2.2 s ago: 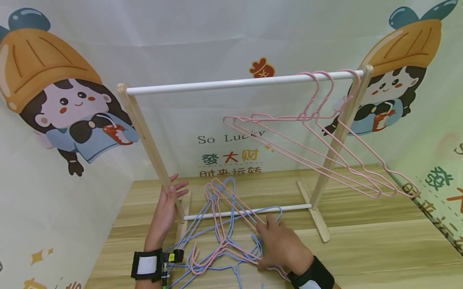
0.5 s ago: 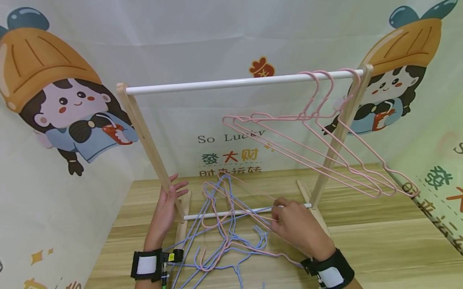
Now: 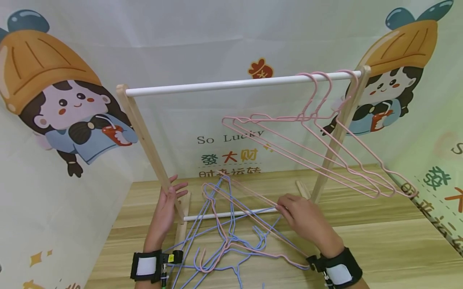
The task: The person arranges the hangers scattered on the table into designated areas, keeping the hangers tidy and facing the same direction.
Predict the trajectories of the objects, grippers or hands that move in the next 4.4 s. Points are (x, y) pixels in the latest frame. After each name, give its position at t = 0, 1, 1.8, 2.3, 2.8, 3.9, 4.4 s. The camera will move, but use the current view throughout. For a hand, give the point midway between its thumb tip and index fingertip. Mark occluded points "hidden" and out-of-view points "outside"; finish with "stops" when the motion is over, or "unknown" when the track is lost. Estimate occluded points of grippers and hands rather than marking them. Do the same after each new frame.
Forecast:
pink wire hanger: (258, 209) (255, 178) (253, 172) (260, 159) (271, 144) (279, 141) (279, 144)
right hand: (268, 204) (278, 192) (288, 186) (299, 177) (309, 170) stops

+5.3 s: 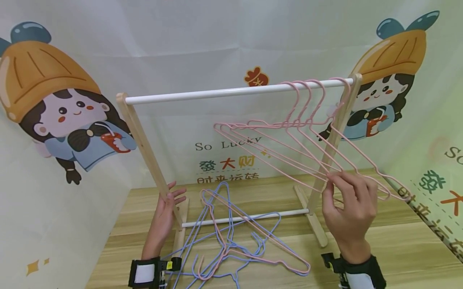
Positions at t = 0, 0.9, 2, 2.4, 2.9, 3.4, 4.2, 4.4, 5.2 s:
pink wire hanger: (245, 239) (245, 239) (245, 239) (244, 239) (244, 239) (244, 234) (242, 218) (242, 215) (242, 196)
right hand: (319, 173) (283, 189) (257, 237) (258, 240) (263, 241) (264, 239) (266, 218) (265, 217) (270, 202)

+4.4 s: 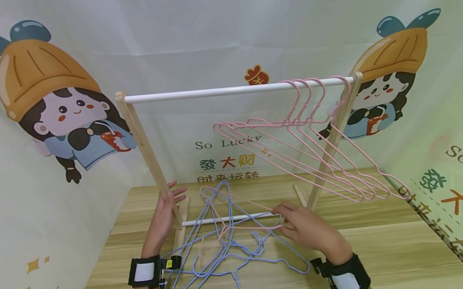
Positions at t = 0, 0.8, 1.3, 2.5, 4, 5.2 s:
pink wire hanger: (242, 214) (242, 195) (239, 183) (265, 147) (264, 151) (268, 155)
right hand: (265, 216) (270, 200) (280, 194) (312, 178) (306, 176) (320, 180)

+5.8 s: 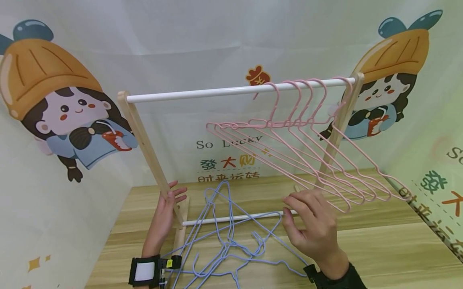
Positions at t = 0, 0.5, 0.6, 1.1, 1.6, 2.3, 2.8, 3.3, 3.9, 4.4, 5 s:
blue wire hanger: (246, 238) (246, 238) (246, 238) (246, 238) (245, 238) (247, 230) (250, 224) (250, 223) (251, 218) (253, 213) (254, 206)
right hand: (276, 199) (251, 219) (254, 224) (257, 236) (259, 240) (263, 243) (266, 237) (269, 239) (270, 225) (270, 215) (271, 205)

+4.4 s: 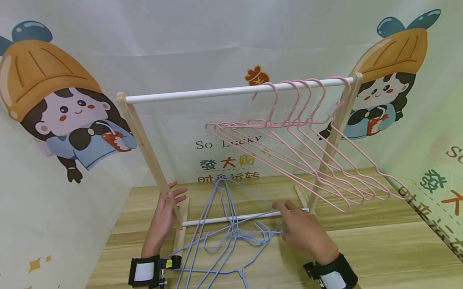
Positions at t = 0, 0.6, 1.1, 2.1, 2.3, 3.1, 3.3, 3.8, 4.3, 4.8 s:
blue wire hanger: (252, 213) (254, 205) (256, 211) (259, 218) (259, 218) (259, 218) (259, 218) (256, 224) (250, 228) (243, 233)
left hand: (173, 182) (174, 182) (167, 182) (162, 181) (182, 184) (244, 225) (245, 228) (245, 231) (233, 225) (216, 228)
right hand: (270, 215) (271, 205) (275, 208) (303, 211) (306, 203) (292, 180) (293, 179) (290, 182) stops

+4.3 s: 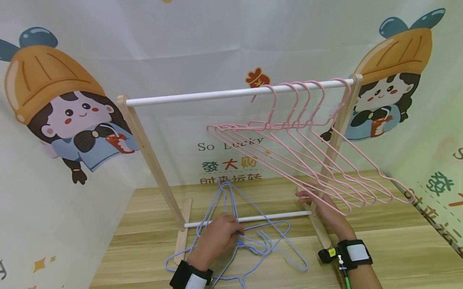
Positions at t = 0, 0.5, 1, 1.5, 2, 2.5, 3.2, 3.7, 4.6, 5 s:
blue wire hanger: (251, 230) (245, 235) (244, 235) (248, 231) (248, 228) (238, 225) (230, 217) (237, 230) (242, 226) (234, 229)
left hand: (235, 226) (217, 230) (215, 231) (222, 229) (231, 214) (232, 213) (214, 208) (221, 214) (227, 211) (223, 208)

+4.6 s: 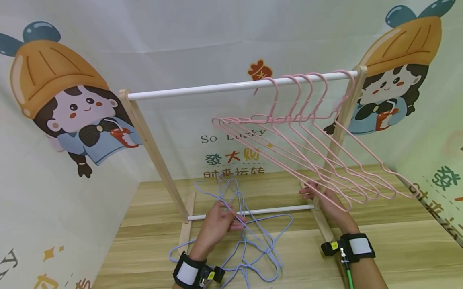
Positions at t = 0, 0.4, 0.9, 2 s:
blue wire hanger: (245, 220) (237, 222) (230, 223) (170, 196)
left hand: (230, 205) (225, 202) (217, 202) (158, 180)

